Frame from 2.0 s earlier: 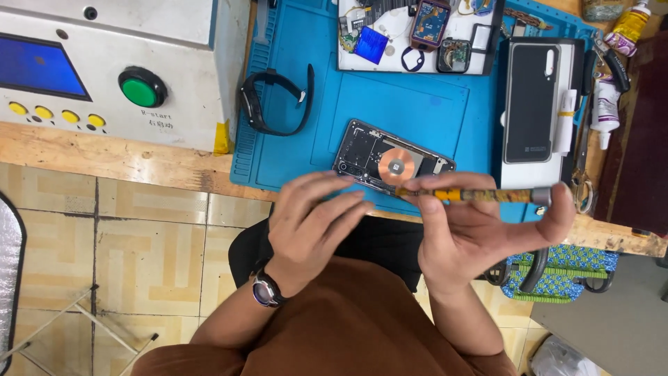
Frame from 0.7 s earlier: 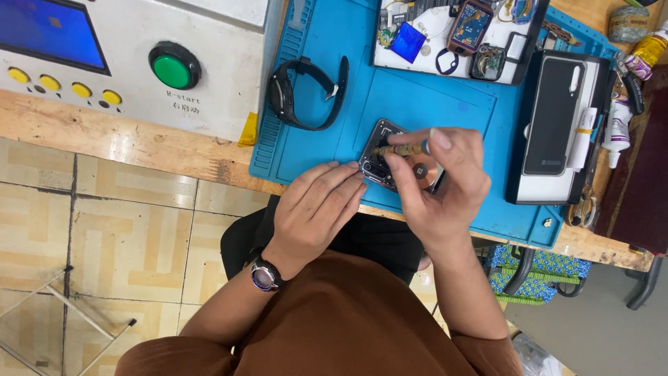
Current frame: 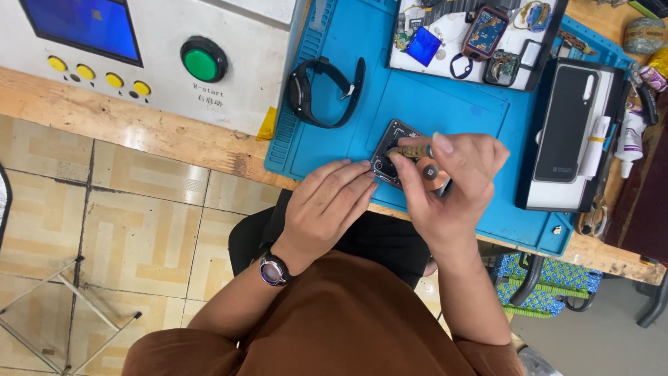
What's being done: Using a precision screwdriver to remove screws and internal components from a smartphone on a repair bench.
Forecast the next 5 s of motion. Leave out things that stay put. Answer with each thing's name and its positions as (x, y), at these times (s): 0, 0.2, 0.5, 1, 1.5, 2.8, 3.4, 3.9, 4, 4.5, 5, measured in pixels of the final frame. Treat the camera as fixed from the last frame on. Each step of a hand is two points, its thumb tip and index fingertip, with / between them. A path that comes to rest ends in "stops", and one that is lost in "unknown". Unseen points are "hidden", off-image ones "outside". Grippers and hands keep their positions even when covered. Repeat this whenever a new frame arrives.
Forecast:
yellow patterned precision screwdriver: (415, 151) (417, 146) (534, 120) outside outside (553, 231) (556, 253) (540, 250) (540, 253) (533, 257) (522, 246)
left hand: (375, 184)/(374, 175) (378, 181)/(376, 175) (391, 188)/(390, 180) (386, 191)/(385, 182) (386, 194)/(387, 185) (499, 268)/(506, 259) (469, 264)/(478, 253) (451, 250)/(457, 240) (447, 245)/(456, 237) (439, 236)/(447, 225) (432, 232)/(441, 218)
right hand: (398, 152)/(435, 141) (394, 154)/(435, 135) (400, 156)/(430, 121) (657, 92)/outside (645, 92)/outside (529, 252)/(620, 205) (500, 253)/(652, 248) (480, 243)/(636, 253) (473, 240)/(633, 263) (469, 237)/(616, 274) (461, 229)/(599, 257)

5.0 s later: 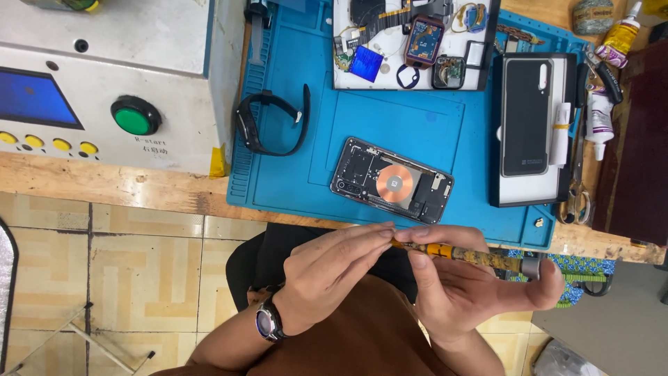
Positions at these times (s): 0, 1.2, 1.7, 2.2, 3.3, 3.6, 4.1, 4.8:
yellow patterned precision screwdriver: (467, 256) (379, 184) (378, 186) hidden (547, 180) outside (653, 81) (483, 225)
left hand: (385, 249)/(390, 235) (342, 208)/(341, 195) (341, 208)/(338, 196) (354, 210)/(354, 203) (352, 218)/(353, 208) (352, 220)/(353, 210) (353, 223)/(355, 213) (438, 284)/(421, 252)
right hand: (415, 243)/(528, 264) (379, 195)/(405, 180) (373, 191)/(400, 186) (378, 191)/(397, 189) (534, 178)/(569, 177) outside (663, 64)/(645, 72) (487, 237)/(526, 181)

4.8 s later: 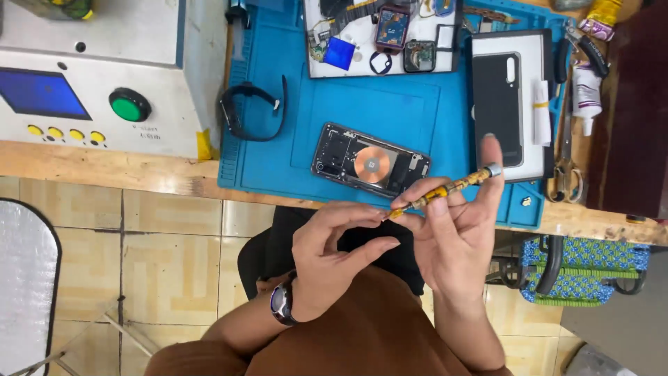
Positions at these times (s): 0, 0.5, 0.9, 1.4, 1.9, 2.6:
yellow patterned precision screwdriver: (443, 191) (450, 201) (460, 218) (424, 228) (407, 179) (332, 114)
left hand: (394, 245)/(375, 214) (382, 232)/(377, 223) (378, 227)/(377, 219) (366, 218)/(371, 211) (347, 208)/(332, 186) (311, 177)/(304, 168)
right hand: (441, 200)/(486, 147) (440, 212)/(513, 171) (438, 218)/(539, 203) (413, 225)/(466, 239) (396, 180)/(449, 161) (330, 128)/(342, 100)

